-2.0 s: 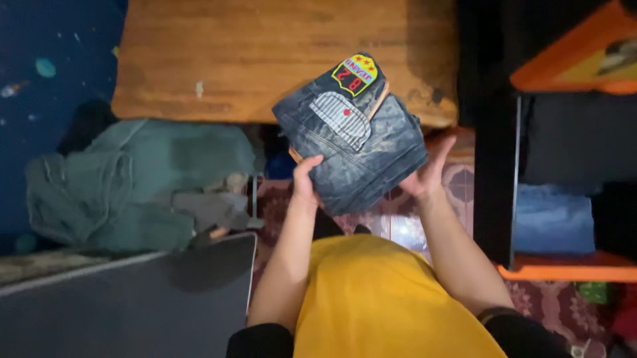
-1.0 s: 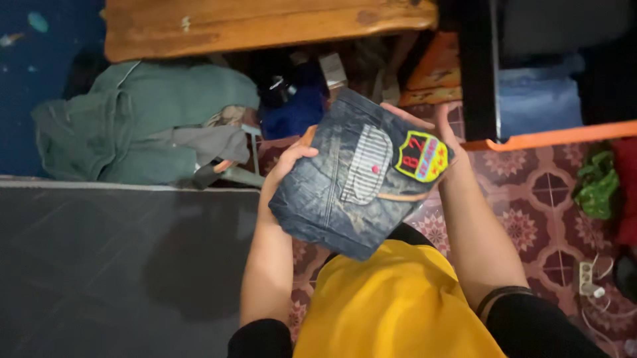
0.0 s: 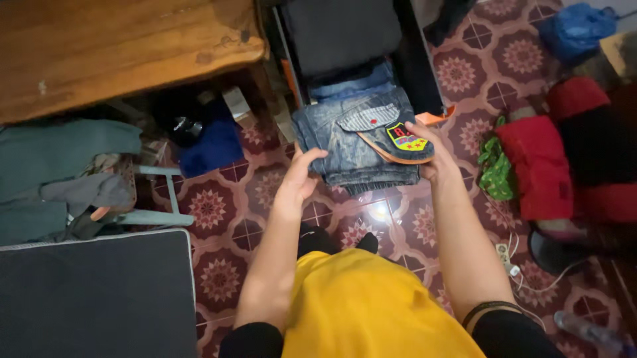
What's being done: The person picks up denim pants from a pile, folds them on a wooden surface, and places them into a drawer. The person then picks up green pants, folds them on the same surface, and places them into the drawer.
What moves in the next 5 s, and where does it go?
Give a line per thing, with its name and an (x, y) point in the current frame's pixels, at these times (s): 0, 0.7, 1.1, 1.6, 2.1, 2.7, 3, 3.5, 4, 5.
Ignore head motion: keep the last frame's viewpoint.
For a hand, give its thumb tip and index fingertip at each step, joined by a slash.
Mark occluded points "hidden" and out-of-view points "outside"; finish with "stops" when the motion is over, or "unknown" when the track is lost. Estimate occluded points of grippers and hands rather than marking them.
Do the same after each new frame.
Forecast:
folded denim pants with yellow patch: (360, 139) (374, 82) (384, 82) (403, 85) (407, 81) (413, 67) (418, 52) (418, 69) (413, 74) (426, 73)
left hand: (322, 152)/(312, 129) (343, 117)/(328, 106) (344, 129)/(338, 116) (359, 122)/(341, 110) (360, 111)/(343, 118) (373, 119)/(338, 108) (393, 148)/(371, 102) (387, 130)/(367, 99) (369, 155)/(363, 106) (381, 151)/(362, 106)
right hand: (407, 125)/(400, 116) (406, 112)/(409, 86) (403, 103)/(404, 81) (414, 103)/(418, 84) (403, 93)/(413, 88) (402, 98)/(427, 84) (428, 148)/(412, 103) (428, 144)/(411, 90) (428, 137)/(416, 91) (432, 134)/(418, 83)

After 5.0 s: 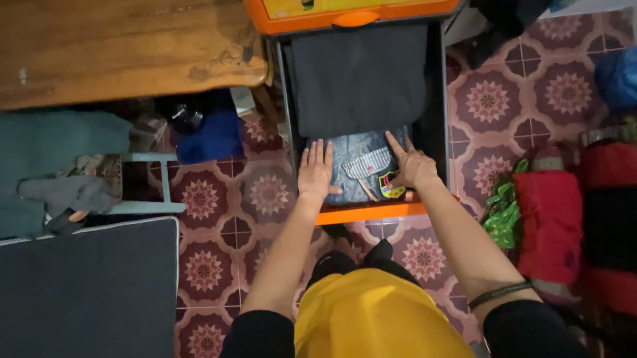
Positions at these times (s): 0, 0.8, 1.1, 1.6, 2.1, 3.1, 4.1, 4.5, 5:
folded denim pants with yellow patch: (362, 165) (334, 83) stops
black plastic drawer with orange front: (364, 121) (348, 124) (351, 120) (347, 96) (343, 75) (347, 75) (319, 63) stops
left hand: (339, 192)/(327, 142) (328, 204)/(338, 187) (331, 197)/(340, 179) (322, 160)/(330, 141) (313, 142)/(322, 122) (303, 158)/(300, 139) (75, 226)/(72, 218) (38, 229)/(37, 223) outside
right hand: (392, 190)/(389, 130) (379, 201)/(376, 186) (381, 194)/(373, 177) (376, 157)/(367, 136) (366, 140)/(358, 120) (338, 140)/(341, 119) (45, 179)/(46, 176) (20, 184)/(22, 184) outside

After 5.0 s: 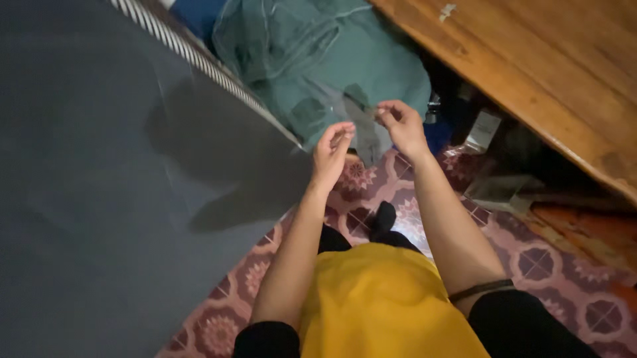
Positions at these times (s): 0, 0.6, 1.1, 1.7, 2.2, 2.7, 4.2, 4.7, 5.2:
green pants: (320, 60) (320, 60) (307, 49) (337, 81) (415, 151) (460, 231) (529, 329) (552, 325) (540, 310)
left hand: (347, 135)/(350, 126) (343, 109)/(345, 100) (327, 99)/(330, 91) (389, 123)/(398, 115) (398, 200)/(410, 199) (490, 260)/(502, 235) (538, 298)/(559, 284) (590, 316)/(618, 309) (545, 288)/(584, 286)
right hand: (382, 111)/(379, 107) (353, 104)/(364, 77) (384, 88)/(383, 71) (422, 127)/(418, 111) (500, 210)/(515, 209) (493, 327)/(504, 298) (610, 342)/(603, 318) (602, 340)/outside outside/(635, 334)

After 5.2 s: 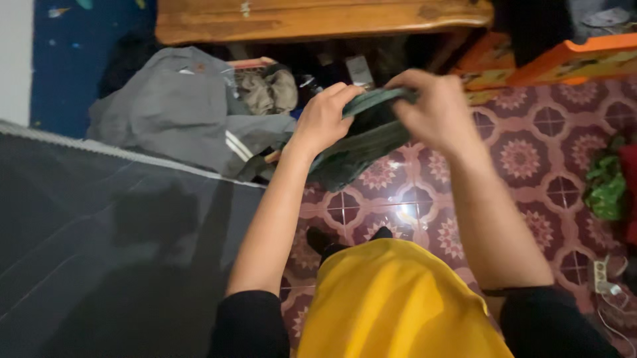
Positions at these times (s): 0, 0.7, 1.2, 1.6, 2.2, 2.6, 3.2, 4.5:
green pants: (363, 134) (366, 140) (368, 127) (356, 118) (344, 127) (342, 125) (362, 112) (359, 110)
left hand: (349, 118)/(358, 94) (268, 119)/(265, 110) (277, 127)/(280, 129) (277, 102)/(259, 94) (257, 96)/(242, 84) (261, 90)/(249, 66) (306, 101)/(295, 91) (323, 97)/(333, 55)
right hand: (404, 104)/(391, 88) (451, 98)/(431, 85) (459, 60)/(466, 48) (468, 60)/(468, 41) (452, 80)/(439, 86) (433, 104)/(434, 82) (411, 81)/(423, 64) (392, 91)/(404, 66)

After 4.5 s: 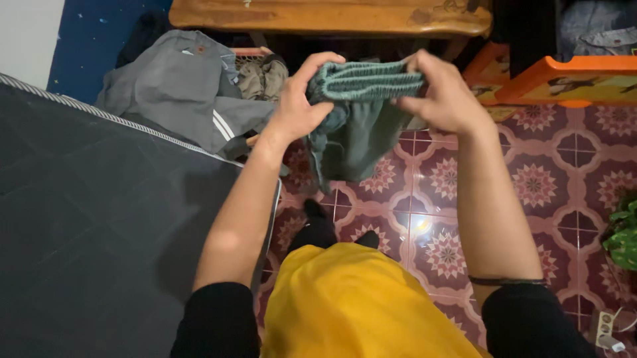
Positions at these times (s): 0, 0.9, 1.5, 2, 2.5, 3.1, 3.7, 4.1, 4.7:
green pants: (362, 117) outside outside outside outside outside outside outside outside
left hand: (327, 101)/(338, 61) outside outside outside outside outside outside outside (294, 19)/(289, 8)
right hand: (399, 101)/(413, 77) outside outside outside outside outside outside outside (384, 9)/outside

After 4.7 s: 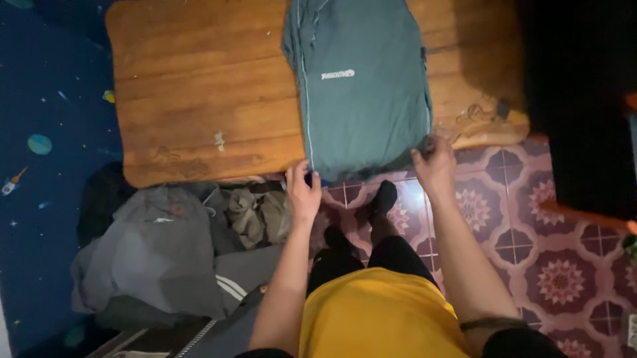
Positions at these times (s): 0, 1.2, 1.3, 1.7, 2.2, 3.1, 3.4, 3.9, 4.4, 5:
green pants: (363, 80) (367, 106) (368, 114) (362, 139) (361, 158) (373, 185) (372, 209) (389, 251) (413, 283) (402, 283)
left hand: (314, 173)/(306, 162) (324, 179)/(322, 173) (326, 185)/(323, 177) (318, 188)/(329, 183) (320, 213)/(329, 202) (316, 221)/(332, 209) (313, 247)/(341, 230) (343, 284)/(351, 271) (370, 315)/(376, 301) (363, 342)/(369, 326)
right hand: (414, 151)/(430, 138) (397, 171)/(399, 163) (397, 170)/(394, 165) (409, 193)/(396, 177) (403, 189)/(376, 185) (442, 247)/(406, 229) (438, 235)/(414, 225) (441, 283)/(425, 273) (489, 317)/(461, 297) (462, 309)/(446, 300)

